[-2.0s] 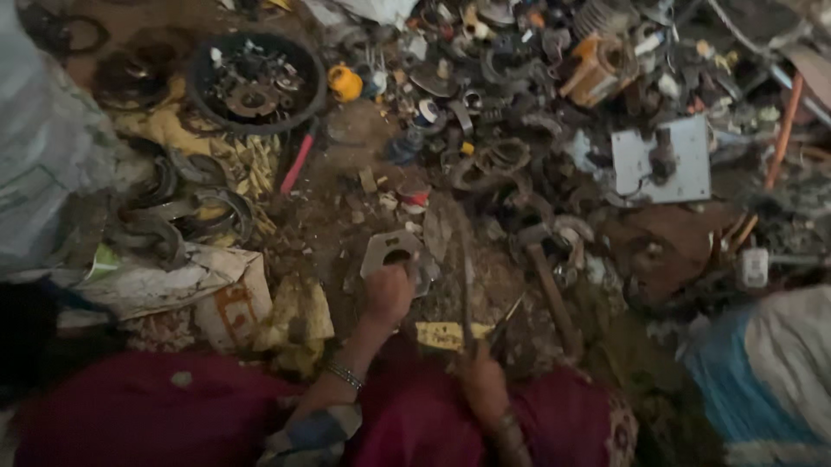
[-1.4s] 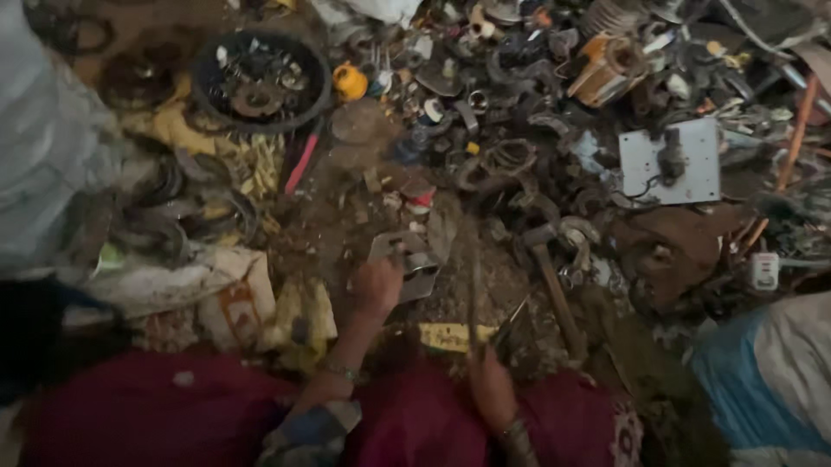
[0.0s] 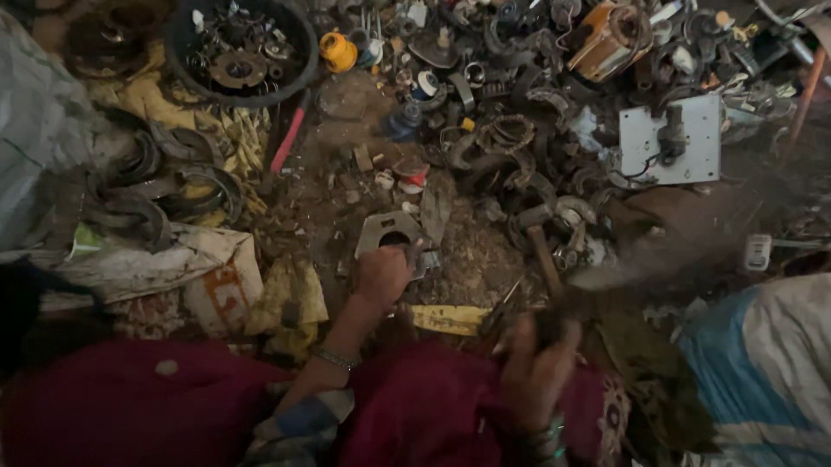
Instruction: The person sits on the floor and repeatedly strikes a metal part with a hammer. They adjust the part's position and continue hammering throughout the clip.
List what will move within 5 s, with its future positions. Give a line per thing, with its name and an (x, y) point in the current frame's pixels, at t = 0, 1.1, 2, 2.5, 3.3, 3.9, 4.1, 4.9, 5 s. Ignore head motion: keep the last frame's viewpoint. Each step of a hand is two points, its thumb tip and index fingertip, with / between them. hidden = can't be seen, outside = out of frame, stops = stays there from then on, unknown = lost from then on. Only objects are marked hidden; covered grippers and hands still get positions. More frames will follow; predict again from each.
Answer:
curved machete blade: (636, 270) (569, 242) (437, 264) (644, 312) (478, 261) (467, 261) (633, 276) (471, 259) (446, 269)
left hand: (418, 250)/(391, 276) (411, 256)/(394, 276) (406, 261)/(396, 268) (410, 264)/(398, 276) (405, 260)/(393, 269) (401, 272)/(393, 283) (409, 263)/(393, 280) (417, 259)/(394, 282) (412, 266)/(398, 280)
right hand: (517, 327)/(528, 318) (504, 328)/(504, 326) (450, 329)/(462, 318) (497, 323)/(496, 321) (464, 333)/(478, 328) (462, 339)/(479, 330) (520, 325)/(533, 312) (524, 335)/(528, 334) (494, 339)/(505, 339)

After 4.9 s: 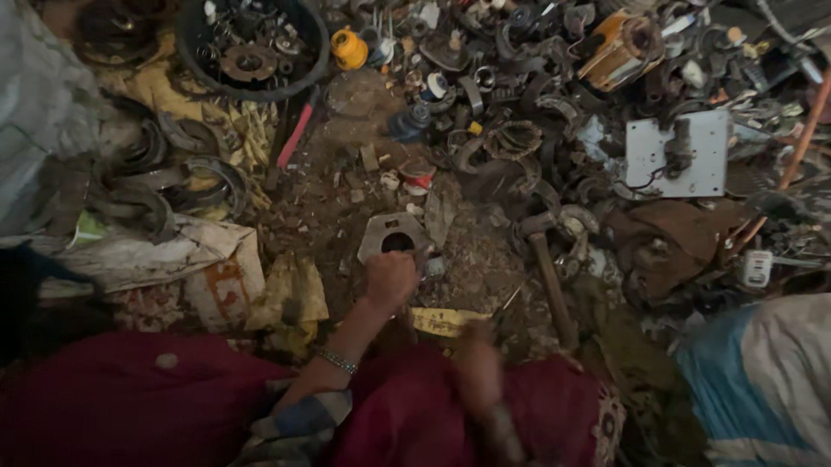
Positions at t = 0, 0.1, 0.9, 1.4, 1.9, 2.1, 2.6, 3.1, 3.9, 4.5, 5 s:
curved machete blade: (478, 259) (452, 269) (634, 264) (525, 223) (464, 264) (669, 292) (558, 229) (486, 252) (696, 371) (704, 365) (615, 248)
left hand: (424, 258)/(400, 279) (419, 264)/(404, 278) (418, 258)/(399, 280) (421, 261)/(400, 280) (413, 270)/(402, 282) (417, 264)/(401, 281) (413, 263)/(401, 279) stops
right hand: (528, 337)/(532, 336) (497, 339)/(508, 340) (515, 330)/(528, 326) (483, 326)/(503, 314) (462, 332)/(480, 324) (526, 329)/(542, 318) (499, 326)/(508, 319) (468, 328)/(479, 323) (532, 327)/(556, 317) (531, 331)/(558, 316) (504, 320)/(535, 303)

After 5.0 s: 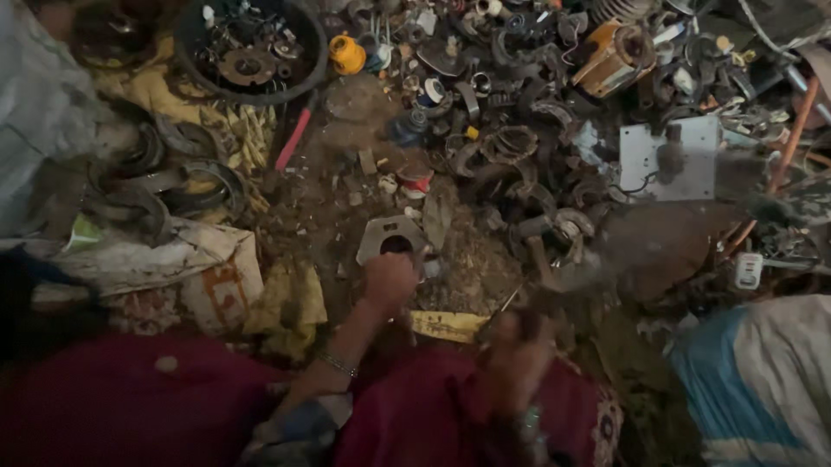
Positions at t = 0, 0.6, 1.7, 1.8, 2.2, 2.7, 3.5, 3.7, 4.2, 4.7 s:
curved machete blade: (610, 253) (641, 287) (522, 230) (670, 313) (480, 272) (438, 266) (520, 230) (678, 378) (688, 325) (566, 247)
left hand: (409, 268)/(401, 276) (409, 265)/(396, 277) (408, 258)/(390, 278) (413, 254)/(389, 279) (406, 249)/(388, 271) (411, 255)/(390, 273) (406, 262)/(392, 272) (414, 256)/(390, 277) (415, 255)/(387, 280) (402, 269)/(390, 277)
right hand: (502, 322)/(533, 306) (519, 328)/(534, 318) (488, 335)/(499, 328) (520, 333)/(533, 329) (460, 340)/(473, 338) (446, 332)/(453, 328) (485, 331)/(499, 320) (505, 331)/(514, 322) (519, 334)/(537, 321) (502, 329)/(508, 324)

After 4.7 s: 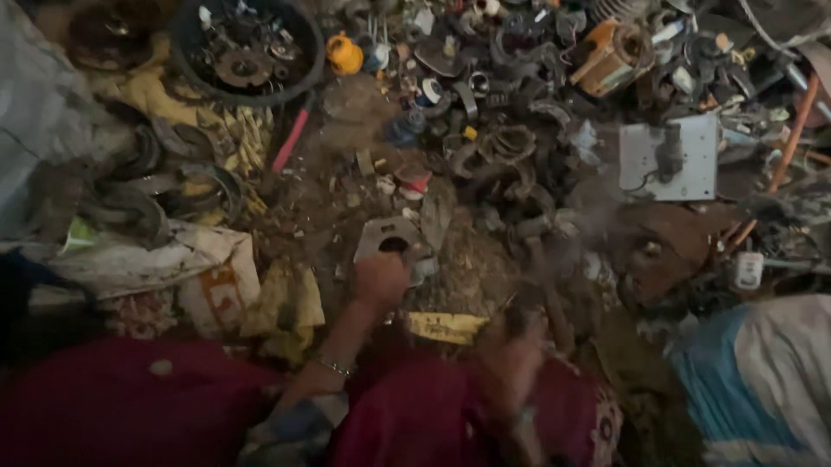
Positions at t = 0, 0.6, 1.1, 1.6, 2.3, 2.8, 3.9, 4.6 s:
curved machete blade: (565, 246) (586, 250) (440, 259) (637, 340) (440, 257) (622, 345) (460, 261) (458, 272)
curved metal brake shoe: (417, 267) (414, 261) (411, 264) (416, 265) (412, 261) (416, 263) (410, 264) (409, 252)
left hand: (402, 269)/(391, 277) (409, 251)/(386, 275) (409, 248)/(391, 272) (413, 250)/(389, 276) (405, 262)/(387, 276) (408, 251)/(388, 275) (403, 244)/(381, 276) (382, 230)/(373, 267)
right hand: (501, 327)/(507, 323) (501, 311)/(514, 307) (449, 316)/(461, 304) (496, 316)/(503, 309) (448, 320)/(460, 309) (494, 324)/(506, 311) (448, 327)/(454, 323) (446, 332)/(454, 334)

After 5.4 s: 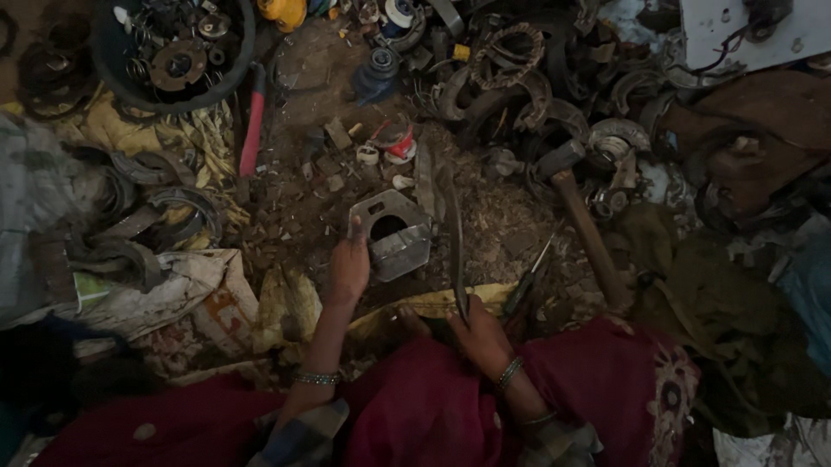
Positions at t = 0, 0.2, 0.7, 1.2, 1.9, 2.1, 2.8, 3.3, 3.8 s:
curved machete blade: (456, 240) (457, 244) (454, 250) (454, 244) (456, 258) (473, 233) (642, 256) (561, 220) (490, 230)
curved metal brake shoe: (399, 244) (399, 236) (400, 255) (417, 243) (410, 253) (406, 248) (395, 260) (395, 251) (409, 252)
left hand: (357, 221)/(356, 264) (361, 221)/(361, 266) (379, 228)/(367, 278) (396, 228)/(387, 256) (391, 228)/(383, 257) (389, 227)/(382, 257) (381, 235)/(376, 268) (372, 231)/(369, 258) (383, 237)/(380, 251)
right hand: (450, 314)/(462, 311) (450, 316)/(462, 308) (453, 309)/(461, 309) (455, 314)/(452, 306) (457, 322)/(457, 312) (451, 333)/(465, 308) (471, 342)/(488, 323) (481, 346)/(495, 326) (470, 334)/(484, 320)

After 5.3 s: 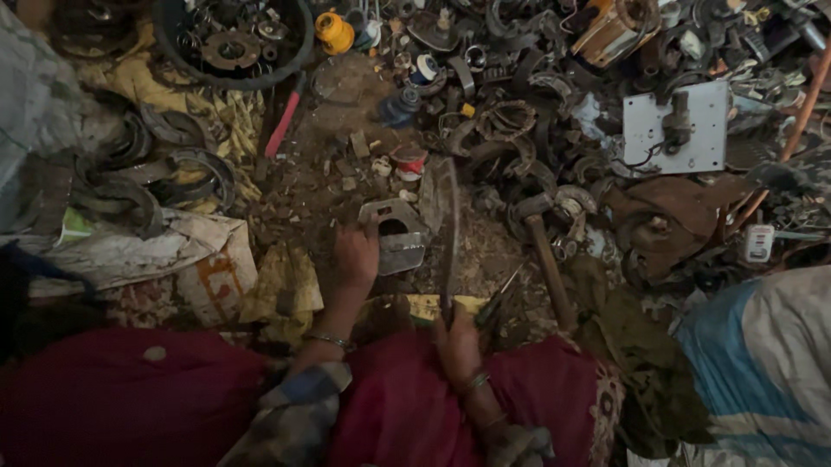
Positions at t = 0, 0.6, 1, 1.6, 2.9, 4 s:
curved machete blade: (452, 240) (431, 248) (539, 292) (432, 259) (451, 254) (457, 257)
left hand: (376, 216)/(364, 223) (375, 222)/(371, 236) (381, 227)/(376, 232) (381, 228)/(367, 228) (290, 237)/(311, 234) (338, 206)/(357, 219)
right hand: (438, 316)/(448, 305) (429, 322)/(440, 312) (449, 314)/(467, 309) (442, 316)/(455, 311) (439, 313)/(441, 302) (515, 233)/(526, 224)

